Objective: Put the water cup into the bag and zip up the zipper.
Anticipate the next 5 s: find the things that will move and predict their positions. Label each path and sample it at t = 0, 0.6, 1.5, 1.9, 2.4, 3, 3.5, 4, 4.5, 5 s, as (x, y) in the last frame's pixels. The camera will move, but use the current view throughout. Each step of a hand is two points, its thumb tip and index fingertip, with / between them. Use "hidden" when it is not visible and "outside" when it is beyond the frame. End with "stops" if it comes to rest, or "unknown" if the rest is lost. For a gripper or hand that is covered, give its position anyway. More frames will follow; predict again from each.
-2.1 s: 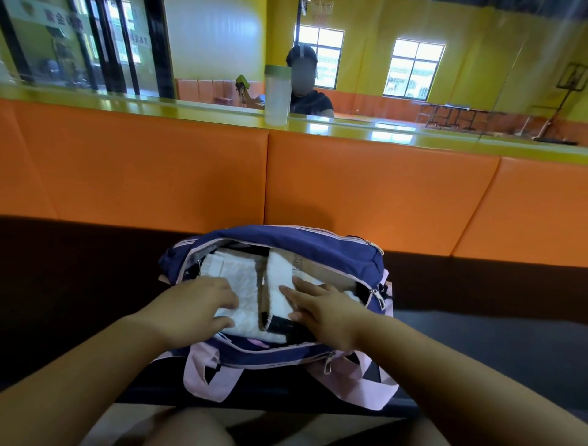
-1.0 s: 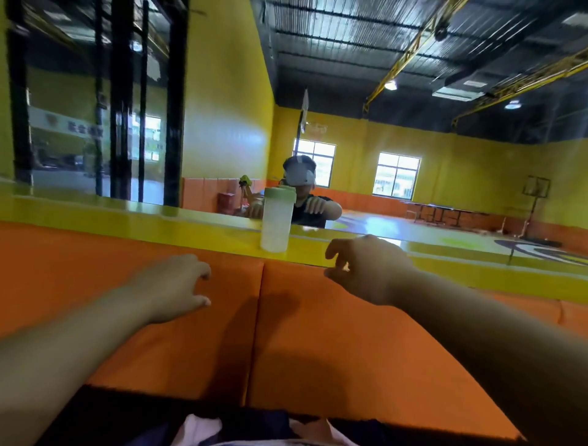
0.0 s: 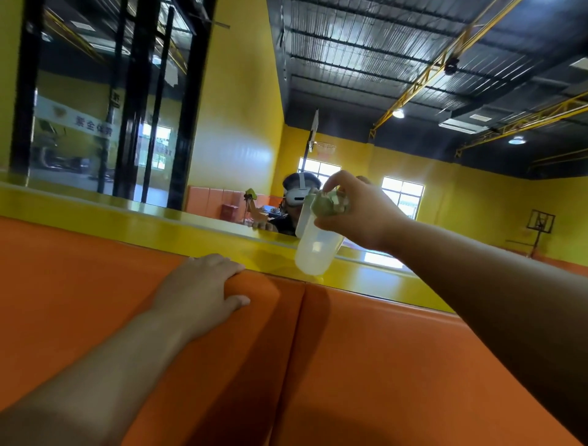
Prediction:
translucent water cup with green lid: (322, 234) (365, 382) outside outside outside outside outside outside stops
left hand: (256, 291)/(251, 251) outside outside outside outside outside outside unknown
right hand: (313, 220)/(322, 187) outside/(394, 320) unknown

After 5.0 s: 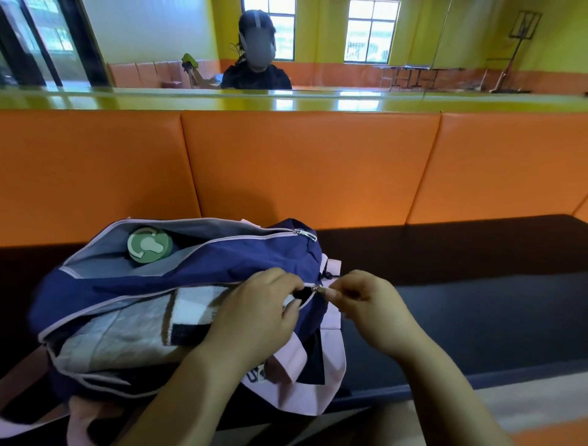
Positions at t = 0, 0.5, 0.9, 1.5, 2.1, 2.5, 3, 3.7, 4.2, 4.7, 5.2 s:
navy duffel bag with pink straps: (179, 313) (188, 309) (187, 306) (188, 308) (186, 312) (183, 313) (187, 311) (177, 311) (195, 299) (198, 296) (197, 308)
left hand: (301, 295)/(308, 280) (316, 280)/(313, 283) (294, 280)/(298, 279) (217, 294)/(222, 295) (109, 340)/(109, 343) (67, 355)/(72, 360) outside (197, 277)/(194, 283) (313, 241)/(314, 223) (297, 225)/(294, 232) (224, 227)/(222, 232)
right hand: (323, 287)/(334, 306) (340, 297)/(332, 285) (311, 294)/(307, 280) (284, 312)/(281, 287) (271, 321)/(269, 318) (201, 328)/(204, 326) (209, 330)/(206, 327) (300, 286)/(302, 286) (325, 258)/(335, 246) (310, 242)/(303, 232) (277, 240)/(276, 228)

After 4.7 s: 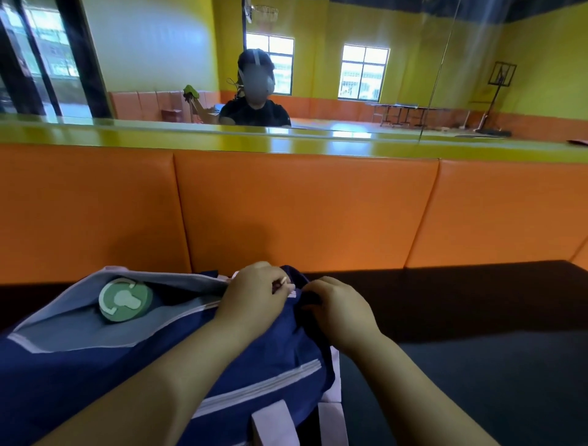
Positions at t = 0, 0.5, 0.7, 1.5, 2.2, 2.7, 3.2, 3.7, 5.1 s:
navy duffel bag with pink straps: (175, 368) (172, 384) (167, 382) (159, 380) (142, 398) (159, 391) (164, 395) (162, 394) (189, 360)
left hand: (292, 281)/(289, 288) (210, 283)/(209, 288) (193, 285)/(190, 298) outside (126, 436)/(117, 425) outside outside outside (129, 375)/(141, 327)
right hand: (306, 298)/(298, 286) (270, 297)/(269, 281) (260, 297)/(254, 296) (192, 307)/(192, 307) (232, 432)/(244, 392) outside/(263, 417) outside/(244, 429) outside/(255, 428) (268, 352)/(273, 323)

